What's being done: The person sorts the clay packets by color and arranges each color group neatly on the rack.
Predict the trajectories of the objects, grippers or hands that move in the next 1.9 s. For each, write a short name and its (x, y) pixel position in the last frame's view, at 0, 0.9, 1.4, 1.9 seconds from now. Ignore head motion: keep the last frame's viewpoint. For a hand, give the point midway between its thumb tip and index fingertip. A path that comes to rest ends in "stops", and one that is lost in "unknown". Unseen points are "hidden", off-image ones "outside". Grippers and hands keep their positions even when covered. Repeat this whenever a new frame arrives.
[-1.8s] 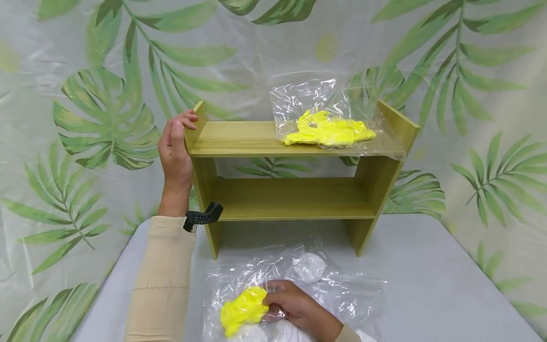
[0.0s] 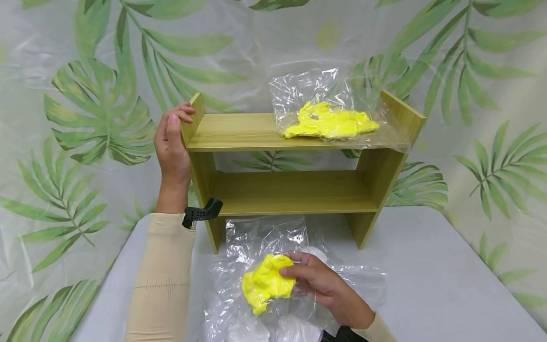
yellow clay packet: (268, 282) (283, 273) (307, 266) (313, 219)
right hand: (283, 263) (297, 255) (321, 249) (331, 210)

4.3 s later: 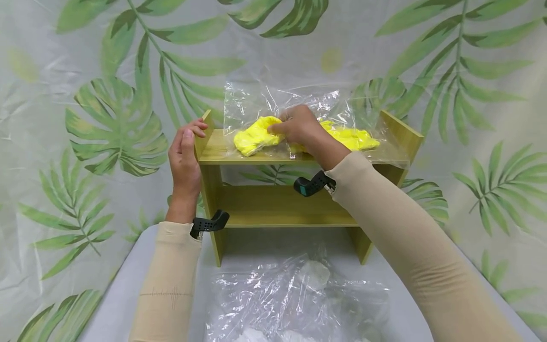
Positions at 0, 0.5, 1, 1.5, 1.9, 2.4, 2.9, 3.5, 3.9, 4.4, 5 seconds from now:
right hand: (281, 130) (276, 136) (278, 135) (290, 132) (297, 134) (310, 155) (326, 194) (333, 230) (345, 250) (364, 282) (385, 315)

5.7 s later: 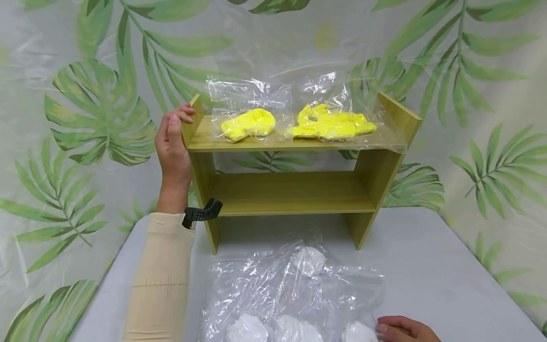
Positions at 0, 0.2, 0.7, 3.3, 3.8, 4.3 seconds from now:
white clay packet: (360, 332) (360, 332) (353, 335) hidden hidden (367, 317)

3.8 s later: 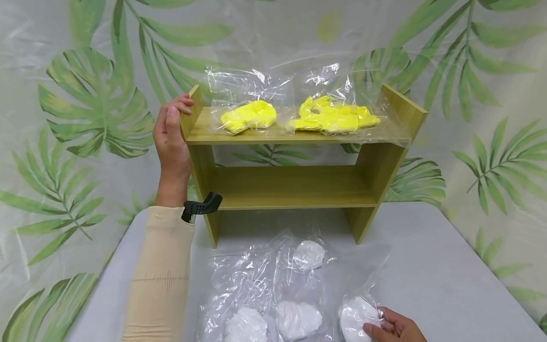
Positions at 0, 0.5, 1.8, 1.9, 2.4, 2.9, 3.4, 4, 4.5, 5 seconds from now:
white clay packet: hidden (368, 312) (331, 271) (324, 265) (319, 232) (324, 203) (328, 183) (333, 180) stops

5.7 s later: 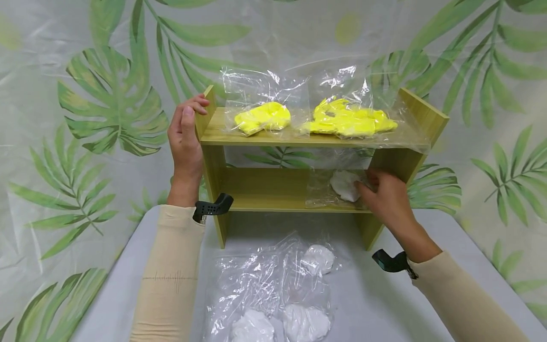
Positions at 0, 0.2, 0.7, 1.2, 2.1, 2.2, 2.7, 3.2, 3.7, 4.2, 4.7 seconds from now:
right hand: (363, 182) (364, 186) (366, 209) (358, 230) (345, 243) (343, 245) (341, 250) (333, 261) (330, 262) (330, 263) (333, 267)

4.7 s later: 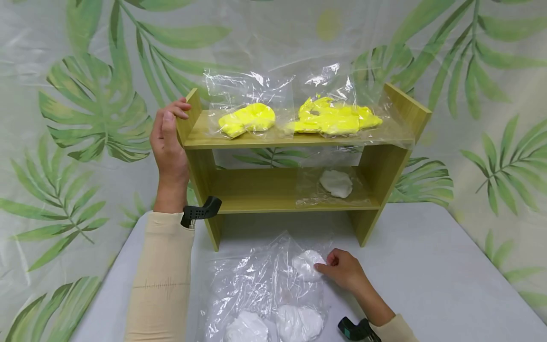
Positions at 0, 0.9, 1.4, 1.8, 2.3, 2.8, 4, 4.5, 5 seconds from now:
white clay packet: (309, 265) (325, 258) (324, 252) (326, 245) (331, 239) (316, 252) (321, 271) (319, 241) (313, 204)
right hand: (326, 265) (333, 252) (334, 247) (336, 244) (342, 237) (328, 248) (339, 265) (335, 238) (329, 199)

